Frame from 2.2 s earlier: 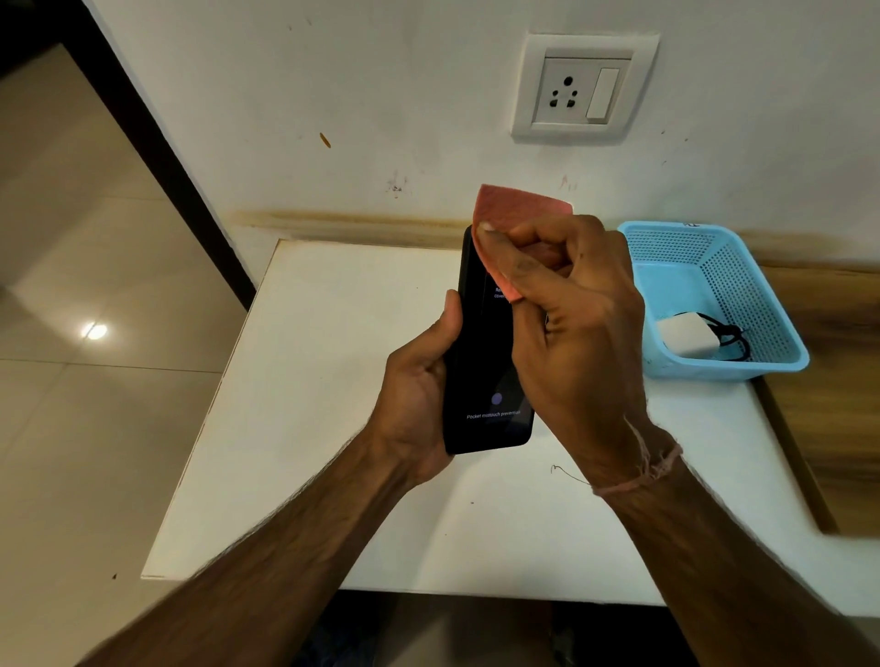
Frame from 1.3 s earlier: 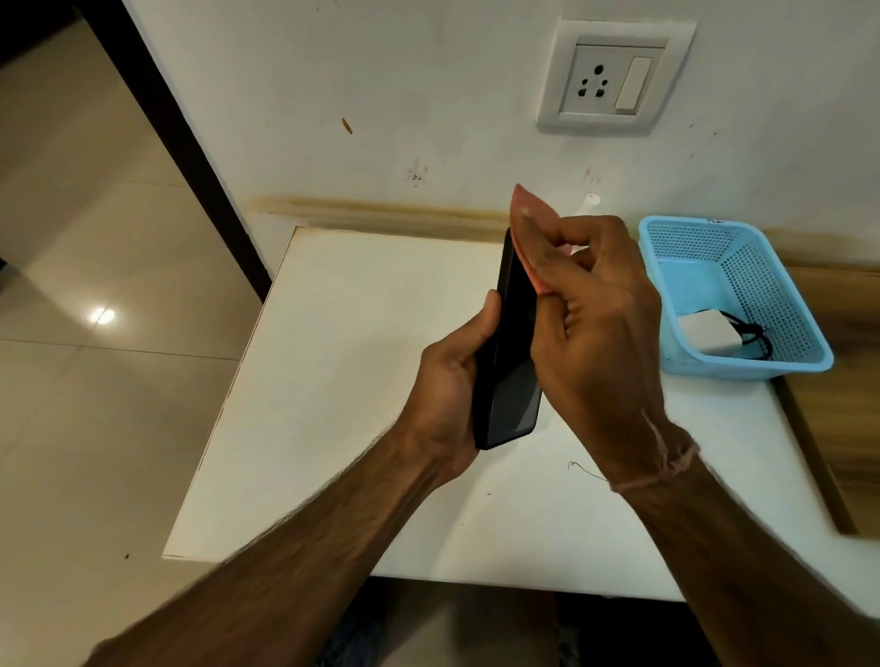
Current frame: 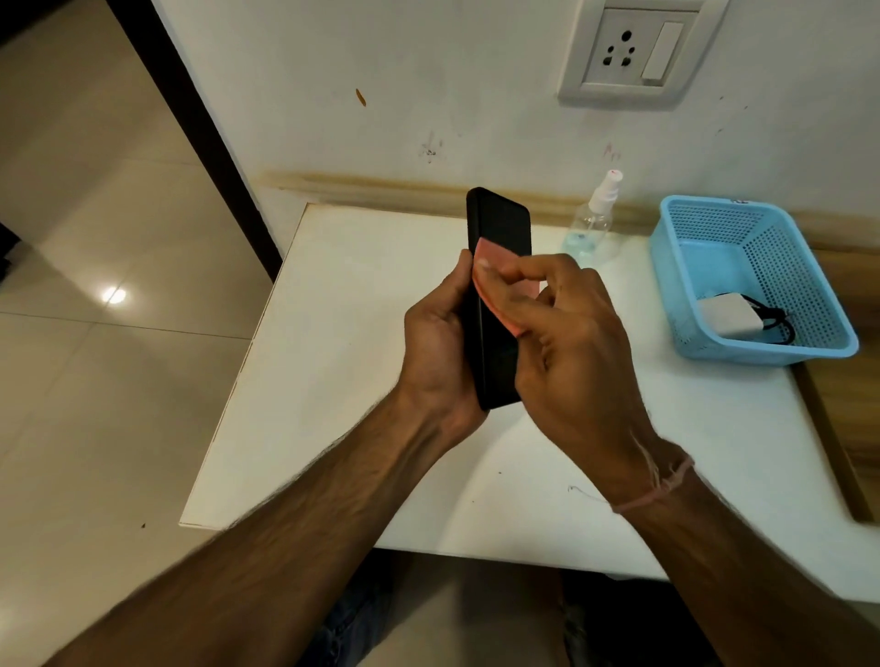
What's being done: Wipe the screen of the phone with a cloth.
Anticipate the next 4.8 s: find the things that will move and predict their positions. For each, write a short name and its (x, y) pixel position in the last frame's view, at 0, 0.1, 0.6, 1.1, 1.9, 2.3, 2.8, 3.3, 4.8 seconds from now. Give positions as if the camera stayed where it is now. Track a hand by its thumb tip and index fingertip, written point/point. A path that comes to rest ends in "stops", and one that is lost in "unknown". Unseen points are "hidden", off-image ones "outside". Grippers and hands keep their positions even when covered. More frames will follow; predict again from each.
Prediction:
black smartphone: (496, 298) (505, 304) (462, 284) (442, 287) (457, 268) (462, 273) (444, 268) (455, 281) (463, 276)
small orange-pink cloth: (507, 283) (513, 276) (480, 330) (473, 353) (524, 321) (500, 339) (473, 339) (471, 352) (517, 310)
left hand: (475, 259)/(531, 271) (484, 264)/(538, 277) (435, 248)/(497, 264) (403, 246)/(474, 251) (407, 240)/(488, 241) (414, 241)/(498, 248) (401, 238)/(482, 247) (407, 248)/(483, 258) (412, 245)/(497, 256)
right hand: (512, 299)/(491, 258) (518, 292)/(500, 249) (489, 355)/(460, 309) (494, 388)/(458, 353) (553, 348)/(522, 303) (505, 363)/(489, 324) (476, 380)/(464, 326) (462, 401)/(448, 349) (500, 343)/(499, 299)

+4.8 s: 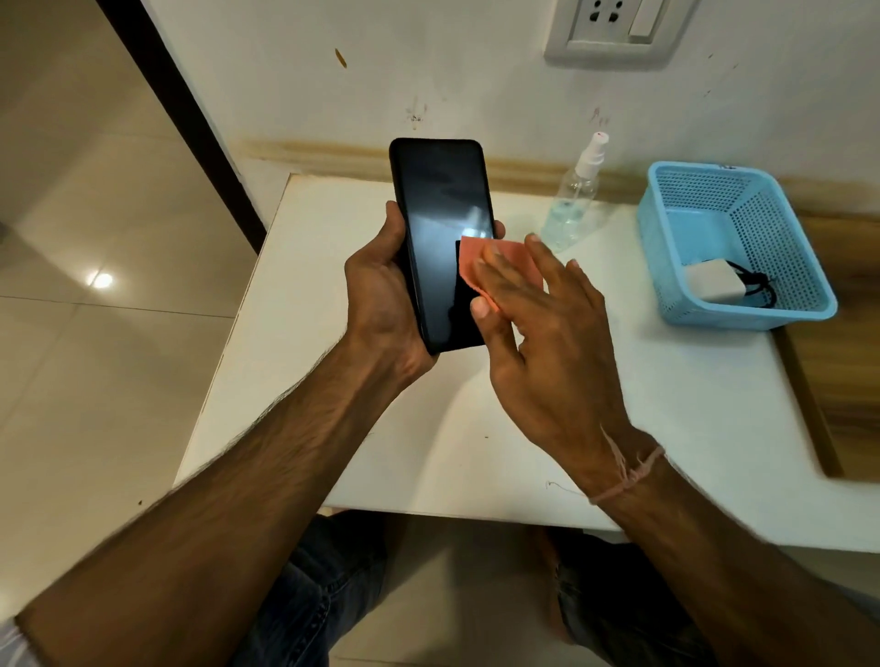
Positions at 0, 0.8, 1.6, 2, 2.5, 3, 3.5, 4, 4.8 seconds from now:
black smartphone: (447, 242) (446, 242) (461, 245) (519, 290) (457, 258) (501, 293) (494, 277) (499, 278) (509, 294)
small orange-pink cloth: (500, 274) (455, 322) (468, 314) (540, 178) (459, 325) (513, 205) (538, 219) (542, 224) (524, 210)
left hand: (395, 210)/(481, 220) (402, 208)/(483, 223) (420, 213)/(502, 235) (484, 248)/(535, 252) (415, 214)/(493, 236) (461, 249)/(521, 241) (455, 235)/(511, 239) (457, 238)/(513, 240) (469, 251)/(519, 246)
right hand: (483, 306)/(483, 264) (442, 360)/(439, 313) (445, 354)/(453, 288) (493, 223)/(528, 148) (419, 382)/(431, 301) (466, 254)/(490, 181) (504, 253)/(527, 187) (518, 253)/(536, 185) (477, 256)/(494, 184)

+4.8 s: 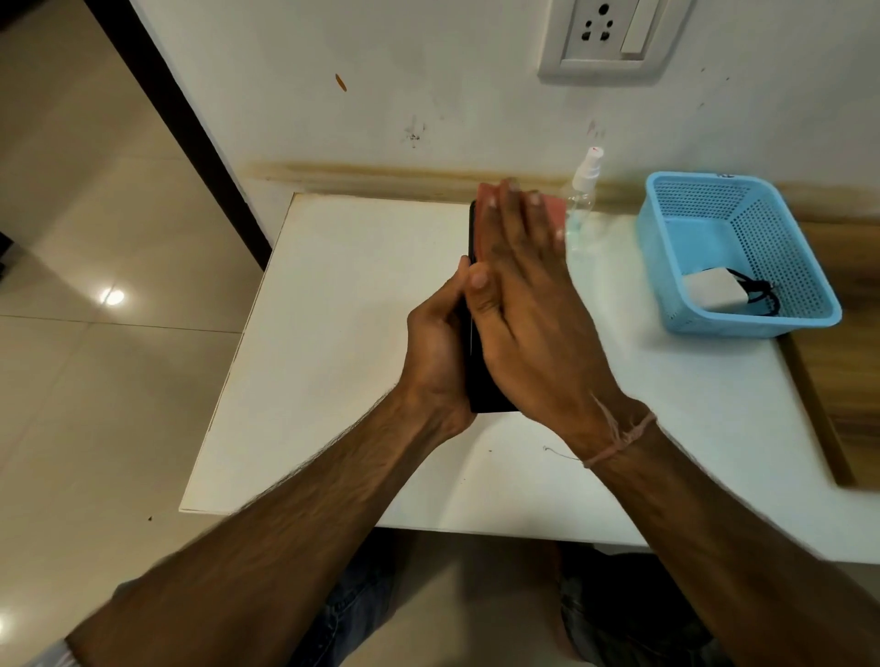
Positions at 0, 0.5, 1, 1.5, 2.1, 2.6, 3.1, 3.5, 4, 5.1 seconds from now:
black smartphone: (509, 308) (508, 308) (494, 309) (490, 302) (480, 290) (486, 293) (493, 301) (488, 296) (484, 291) (502, 316)
small orange-pink cloth: (520, 227) (522, 225) (503, 241) (480, 260) (495, 275) (500, 262) (519, 244) (505, 268) (507, 264) (515, 237)
left hand: (468, 267)/(517, 260) (470, 268)/(523, 267) (457, 267)/(513, 261) (449, 262)/(507, 260) (434, 253)/(492, 259) (444, 254)/(505, 262) (450, 257)/(507, 271) (442, 256)/(500, 268) (441, 254)/(498, 264) (470, 269)/(519, 282)
right hand: (474, 273)/(490, 202) (482, 261)/(499, 193) (460, 288)/(473, 219) (451, 300)/(452, 234) (474, 314)/(479, 247) (497, 296)/(495, 235) (516, 283)/(507, 227) (511, 303)/(499, 252) (508, 291)/(506, 241) (495, 275)/(498, 218)

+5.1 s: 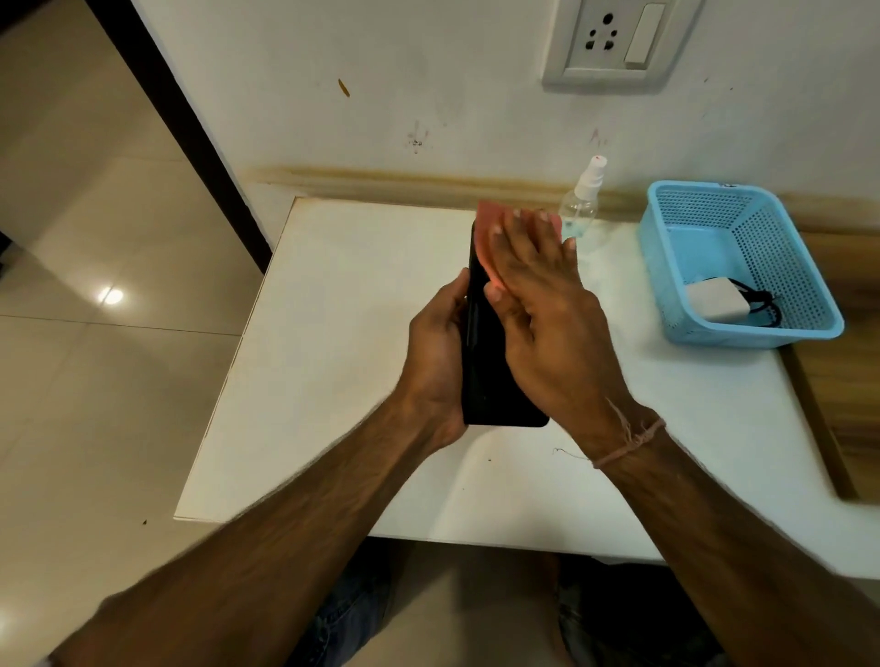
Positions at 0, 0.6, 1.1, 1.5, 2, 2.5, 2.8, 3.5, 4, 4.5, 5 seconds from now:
black smartphone: (503, 325) (487, 307) (485, 309) (494, 318) (474, 306) (494, 319) (484, 309) (508, 332) (492, 314) stops
small orange-pink cloth: (517, 246) (483, 275) (494, 279) (482, 274) (467, 299) (498, 265) (531, 262) (532, 259) (513, 265) (503, 275) (485, 285)
left hand: (471, 277)/(520, 291) (451, 263)/(504, 268) (447, 265)/(502, 276) (451, 271)/(505, 281) (434, 265)/(495, 278) (459, 271)/(509, 286) (445, 263)/(499, 279) (471, 283)/(522, 299) (454, 266)/(507, 285) (455, 272)/(507, 286) (456, 276)/(510, 291)
right hand: (497, 284)/(500, 227) (484, 309)/(474, 263) (497, 300)/(496, 253) (480, 308)/(470, 254) (463, 337)/(451, 284) (481, 311)/(470, 253) (513, 294)/(520, 241) (501, 301)/(501, 247) (493, 305)/(491, 251) (480, 316)/(474, 265) (469, 326)/(465, 274)

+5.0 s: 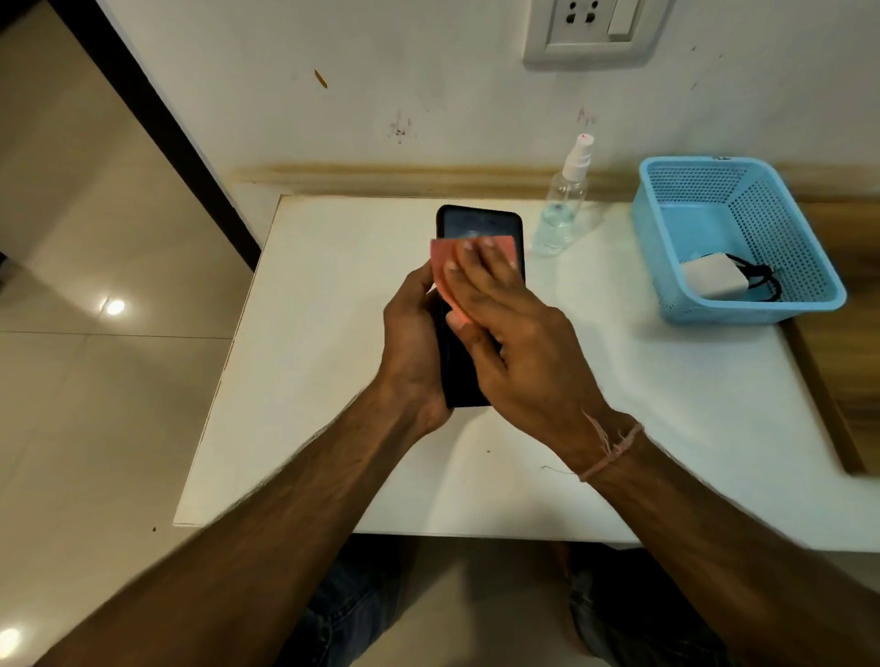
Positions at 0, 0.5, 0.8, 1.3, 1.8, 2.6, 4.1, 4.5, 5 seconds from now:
black smartphone: (483, 307) (462, 298) (428, 276) (430, 277) (437, 283) (426, 280) (476, 299) (467, 293) (456, 282)
small orange-pink cloth: (473, 274) (469, 287) (476, 301) (477, 314) (478, 316) (473, 333) (472, 290) (485, 303) (465, 320)
left hand: (444, 266)/(501, 278) (414, 255)/(479, 268) (387, 241)/(455, 248) (393, 245)/(461, 254) (387, 248)/(466, 258) (382, 247)/(459, 256) (427, 256)/(489, 266) (417, 255)/(481, 265) (401, 246)/(476, 256)
right hand: (460, 316)/(453, 263) (456, 332)/(447, 286) (478, 330)/(470, 292) (482, 352)/(471, 312) (493, 356)/(468, 315) (468, 375)/(460, 332) (475, 298)/(474, 248) (500, 290)/(499, 253) (466, 351)/(450, 304)

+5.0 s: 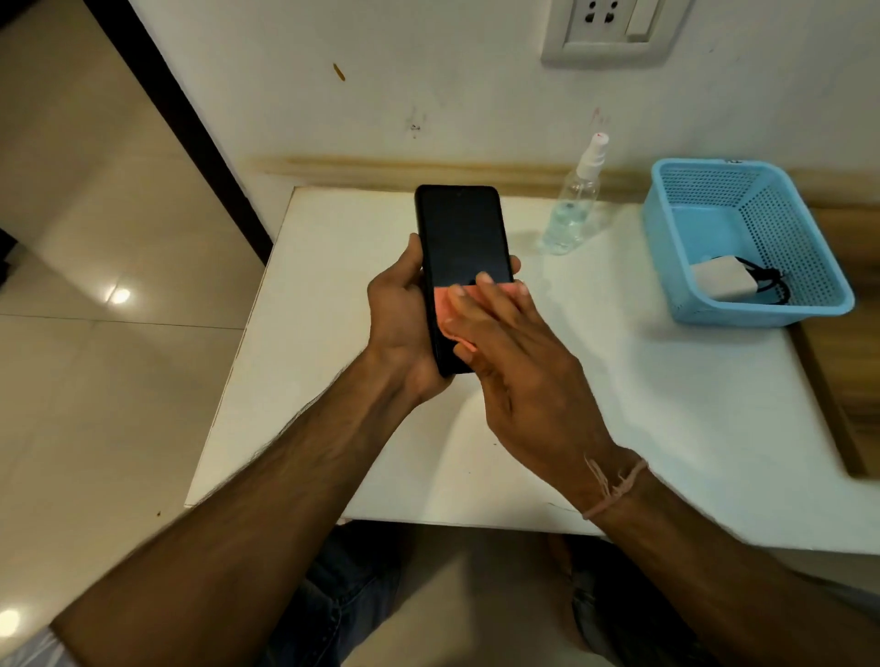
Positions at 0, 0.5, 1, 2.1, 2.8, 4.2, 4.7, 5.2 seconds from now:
black smartphone: (467, 276) (472, 283) (462, 276) (480, 291) (494, 295) (477, 273) (471, 276) (469, 271)
small orange-pink cloth: (477, 314) (472, 318) (461, 289) (494, 271) (496, 200) (478, 353) (463, 199) (473, 345)
left hand: (416, 240)/(488, 252) (425, 241)/(497, 259) (412, 233)/(485, 247) (437, 242)/(507, 257) (448, 245)/(504, 243) (433, 229)/(511, 248) (423, 230)/(466, 199) (425, 223)/(507, 240)
right hand: (477, 344)/(463, 297) (462, 368)/(447, 314) (433, 333)/(426, 272) (458, 308)/(459, 243) (441, 232)/(471, 157) (410, 413)/(454, 317) (404, 234)/(439, 159) (410, 411)/(440, 310)

